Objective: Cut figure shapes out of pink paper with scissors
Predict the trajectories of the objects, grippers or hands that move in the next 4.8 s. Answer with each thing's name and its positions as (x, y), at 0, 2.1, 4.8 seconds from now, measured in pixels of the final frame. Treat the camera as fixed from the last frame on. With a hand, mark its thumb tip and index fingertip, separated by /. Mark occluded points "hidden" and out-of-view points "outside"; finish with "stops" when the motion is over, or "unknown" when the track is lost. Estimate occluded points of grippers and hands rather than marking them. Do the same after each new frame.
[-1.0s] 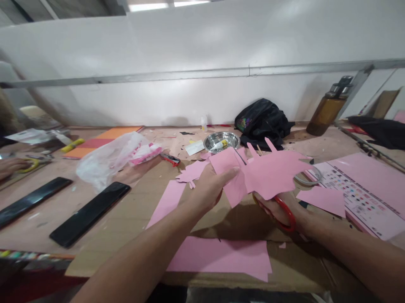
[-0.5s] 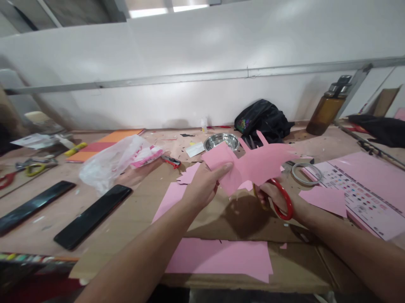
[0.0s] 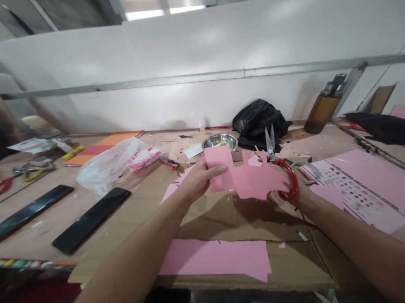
pink paper animal cutout: (246, 177) (244, 180) (235, 219)
black smartphone: (93, 220) (93, 220) (208, 156)
left hand: (231, 168)/(230, 168) (237, 168)/(234, 167) (221, 170)/(209, 159)

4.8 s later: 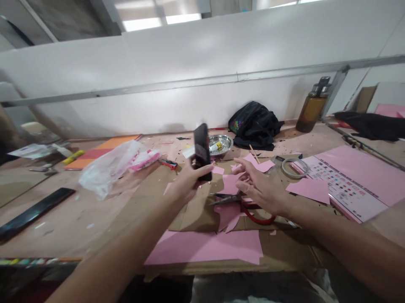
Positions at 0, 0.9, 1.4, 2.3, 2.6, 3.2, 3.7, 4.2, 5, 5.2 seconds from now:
black smartphone: (202, 152) (232, 149) (232, 150) (240, 157) (243, 158) (240, 157) (238, 156) (239, 154) (240, 152) (265, 142)
left hand: (215, 166)/(204, 157) (224, 150)/(227, 155) (225, 150)/(227, 154) (234, 155)/(236, 155) (235, 157)/(239, 153) (234, 155)/(237, 156) (232, 155)/(234, 155) (233, 156)/(234, 152) (240, 160)/(240, 151) (237, 156)/(235, 150)
right hand: (234, 182)/(231, 163) (244, 167)/(243, 142) (244, 167)/(243, 144) (244, 165)/(244, 160) (253, 155)/(248, 162) (250, 156)/(244, 156) (247, 159)/(242, 154) (232, 181)/(244, 151) (241, 175)/(247, 147) (262, 163)/(271, 140)

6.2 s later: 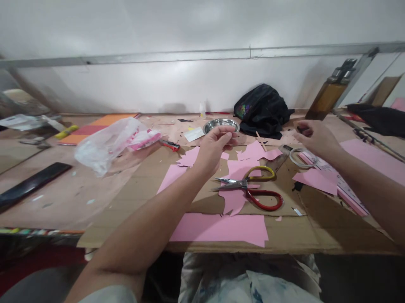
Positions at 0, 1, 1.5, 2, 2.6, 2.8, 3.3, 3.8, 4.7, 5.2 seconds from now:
pink paper animal cutout: (235, 190) (235, 190) (235, 190) (235, 189) (236, 189) (235, 191) (250, 169) (242, 154) (247, 159) (246, 160)
scissors with red and yellow handles: (250, 186) (273, 151) (253, 156) (257, 160) (262, 160) (260, 161) (281, 139) (269, 157) (268, 161) (268, 162)
left hand: (233, 134)/(233, 132) (234, 170)/(239, 163) (235, 173)/(237, 165) (237, 168)/(236, 154) (238, 179)/(241, 154) (240, 175)/(240, 154) (241, 158)/(235, 162) (230, 144)/(227, 147) (236, 147)/(230, 151) (236, 148)/(230, 151)
right hand: (291, 136)/(291, 132) (267, 159)/(262, 148) (254, 162)/(249, 154) (256, 164)/(250, 160) (261, 164)/(257, 160) (257, 166)/(253, 159) (267, 148)/(266, 136) (253, 161)/(249, 155) (251, 164)/(258, 165) (251, 163)/(254, 163)

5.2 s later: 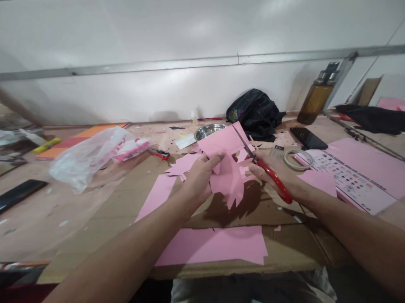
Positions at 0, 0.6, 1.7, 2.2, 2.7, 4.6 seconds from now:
pink paper animal cutout: (227, 163) (227, 163) (224, 159) (222, 158) (221, 159) (217, 162)
left hand: (227, 153)/(222, 157) (227, 152)/(222, 154) (227, 151)/(221, 155) (226, 150)/(221, 157) (227, 150)/(220, 154) (222, 158)/(216, 163)
right hand: (244, 168)/(248, 168) (245, 167)/(245, 166) (243, 169)/(252, 170) (244, 169)/(249, 169) (245, 170)/(253, 172) (245, 181)/(250, 180)

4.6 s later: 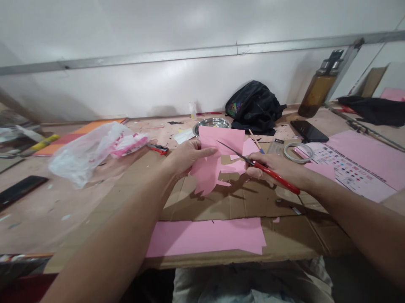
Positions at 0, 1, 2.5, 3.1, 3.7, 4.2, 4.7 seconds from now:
left hand: (221, 151)/(215, 157) (217, 156)/(213, 155) (217, 159)/(217, 151) stops
right hand: (244, 174)/(249, 174) (243, 180)/(243, 178) (245, 182)/(244, 182) (244, 184)/(249, 186) (245, 183)/(251, 184) (243, 185)/(247, 185) (244, 181)/(248, 183)

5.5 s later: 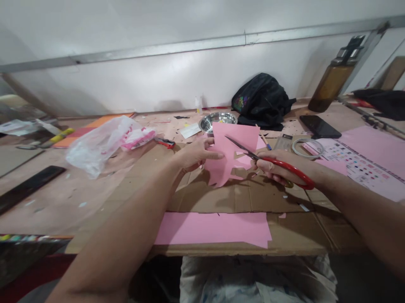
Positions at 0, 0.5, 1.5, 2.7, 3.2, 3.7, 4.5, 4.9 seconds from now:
left hand: (225, 156)/(222, 146) (225, 146)/(219, 146) (227, 149)/(220, 147) (229, 148)/(223, 151) stops

